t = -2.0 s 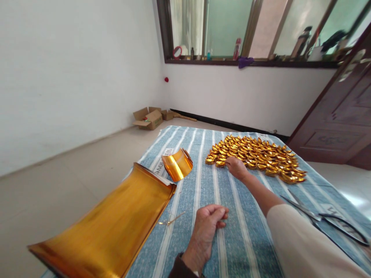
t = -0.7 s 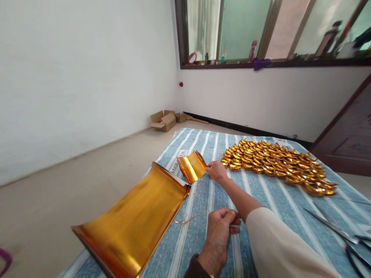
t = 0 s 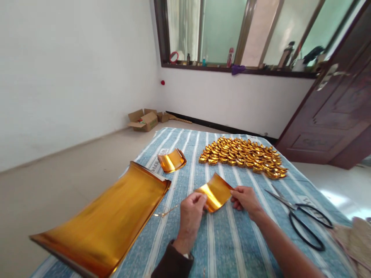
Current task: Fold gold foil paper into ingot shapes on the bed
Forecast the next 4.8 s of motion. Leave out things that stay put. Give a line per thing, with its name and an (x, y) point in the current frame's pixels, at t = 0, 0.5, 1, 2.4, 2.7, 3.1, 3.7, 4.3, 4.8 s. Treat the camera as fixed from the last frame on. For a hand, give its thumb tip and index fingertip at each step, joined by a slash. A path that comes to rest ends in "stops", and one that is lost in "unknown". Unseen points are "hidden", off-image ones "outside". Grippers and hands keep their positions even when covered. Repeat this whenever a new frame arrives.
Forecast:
small gold foil sheet: (214, 193) (221, 197) (227, 197) (233, 200) (230, 197) (231, 194) (226, 194) stops
left hand: (205, 195)/(206, 200) (203, 197)/(200, 209) (207, 202)/(205, 206) (214, 209)/(216, 213) (212, 199)/(209, 204) (239, 224)/(240, 214) (241, 232)/(235, 211) (239, 231)/(235, 209) (237, 230)/(235, 210)
right hand: (229, 190)/(231, 197) (227, 185)/(230, 190) (237, 192)/(238, 194) (243, 223)/(239, 211) (240, 204)/(237, 205) (239, 203)/(237, 204) (239, 201)/(237, 200) (239, 202)/(237, 193) (240, 201)/(237, 194)

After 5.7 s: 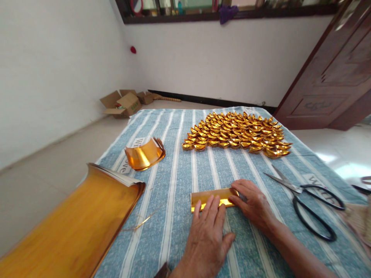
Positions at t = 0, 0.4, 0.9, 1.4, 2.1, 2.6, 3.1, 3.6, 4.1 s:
left hand: (229, 231)/(226, 207) (235, 232)/(226, 206) (230, 233)/(225, 205) (227, 236)/(223, 203) (227, 233)/(225, 204) (224, 235)/(223, 207) (227, 234)/(226, 208) (225, 235)/(229, 206) (210, 226)/(216, 212)
right hand: (232, 195)/(229, 189) (233, 194)/(229, 195) (227, 200)/(228, 197) (226, 201)/(228, 198) (226, 201)/(228, 196) (235, 199)/(231, 192) (248, 195)/(241, 192) (223, 200)/(223, 205) (223, 202)/(224, 205)

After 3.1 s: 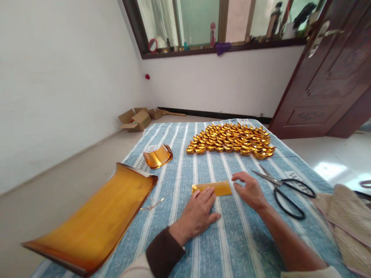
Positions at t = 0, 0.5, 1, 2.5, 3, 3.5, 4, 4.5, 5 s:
left hand: (219, 215)/(219, 197) (218, 216)/(221, 194) (206, 209)/(211, 199) (199, 196)/(202, 197) (202, 193)/(204, 194) (203, 195)/(204, 196) (207, 194)/(210, 195) (198, 202)/(206, 199) (201, 195)/(202, 198)
right hand: (236, 185)/(231, 183) (217, 191)/(217, 194) (217, 192)/(218, 194) (217, 193)/(217, 195) (218, 192)/(217, 196) (216, 193)/(216, 196) (208, 205)/(209, 200) (209, 200)/(211, 203) (211, 196)/(212, 202)

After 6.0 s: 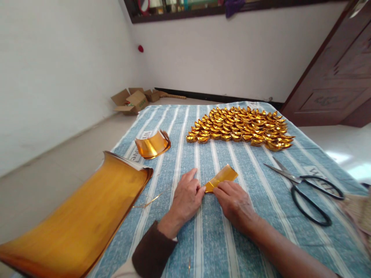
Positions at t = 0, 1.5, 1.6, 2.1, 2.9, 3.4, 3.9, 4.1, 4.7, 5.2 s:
left hand: (202, 188)/(200, 194) (201, 187)/(200, 194) (201, 187)/(200, 193) (202, 187)/(200, 193) (202, 187)/(201, 194) (202, 188)/(200, 194) (201, 188)/(196, 194) (201, 189)/(195, 193) (195, 185)/(192, 189) (206, 190)/(208, 189)

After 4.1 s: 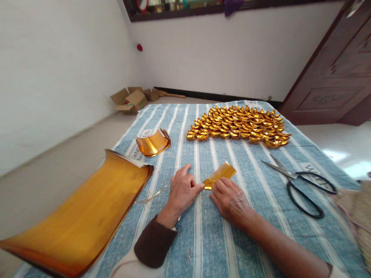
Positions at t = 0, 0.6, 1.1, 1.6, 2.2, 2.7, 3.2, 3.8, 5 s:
left hand: (201, 185)/(195, 189) (194, 181)/(192, 185) (206, 186)/(207, 185) (206, 186)/(207, 186) (205, 186)/(206, 185) (202, 187)/(205, 183) (202, 186)/(205, 184) (197, 187)/(201, 184) (196, 190)/(206, 179)
right hand: (211, 193)/(214, 196) (211, 193)/(214, 196) (211, 192)/(212, 194) (211, 196)/(209, 190) (214, 196)/(211, 194) (219, 195)/(219, 200) (218, 197)/(218, 200) (218, 196)/(218, 200) (226, 169)/(229, 168)

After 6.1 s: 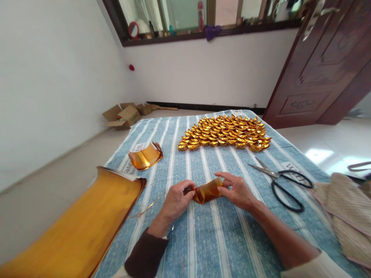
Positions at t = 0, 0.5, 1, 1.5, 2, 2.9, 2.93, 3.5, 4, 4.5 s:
small gold foil sheet: (208, 191) (208, 194) (205, 190) (203, 199) (203, 206) (208, 190) (208, 190) (210, 187) (210, 183) (210, 182)
left hand: (193, 193)/(196, 191) (191, 191)/(190, 191) (199, 194)/(199, 190) (199, 193)/(207, 188) (204, 193)/(212, 189) (196, 198)/(207, 195) (195, 199)/(207, 195) (203, 202)/(209, 199) (202, 194)/(205, 197) (200, 188)/(202, 192)
right hand: (219, 188)/(213, 175) (218, 192)/(213, 184) (214, 193)/(214, 189) (215, 220)/(208, 225) (214, 198)/(204, 193) (214, 194)/(212, 186) (214, 194)/(213, 186) (211, 195)/(214, 188) (213, 194)/(213, 190) (211, 188)/(214, 190)

